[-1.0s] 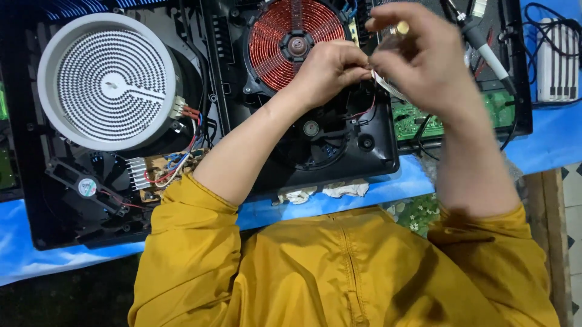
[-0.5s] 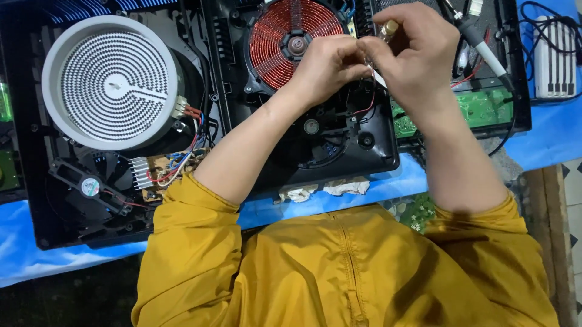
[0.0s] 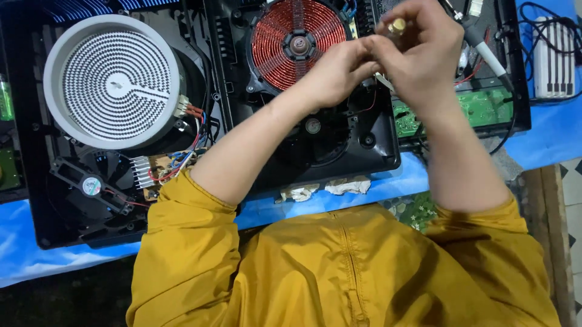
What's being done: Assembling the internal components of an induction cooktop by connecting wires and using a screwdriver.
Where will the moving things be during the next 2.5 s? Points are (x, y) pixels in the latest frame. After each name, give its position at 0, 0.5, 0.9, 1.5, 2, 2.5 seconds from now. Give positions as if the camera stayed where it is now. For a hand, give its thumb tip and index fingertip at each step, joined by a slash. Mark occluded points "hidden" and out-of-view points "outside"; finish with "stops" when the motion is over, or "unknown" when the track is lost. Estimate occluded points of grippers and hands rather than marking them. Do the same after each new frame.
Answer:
screwdriver with gold-capped handle: (393, 30) (394, 38) (392, 32) (406, 38) (412, 58) (415, 50)
left hand: (384, 69)/(387, 61) (405, 67)/(410, 48) (389, 61)/(397, 44) (399, 74)/(402, 51) (405, 76)/(394, 73) (422, 71)/(415, 73)
right hand: (373, 32)/(390, 23) (380, 40)/(384, 22) (378, 24)/(390, 20) (386, 24)/(410, 46) (393, 52)/(412, 58) (401, 50)/(400, 40)

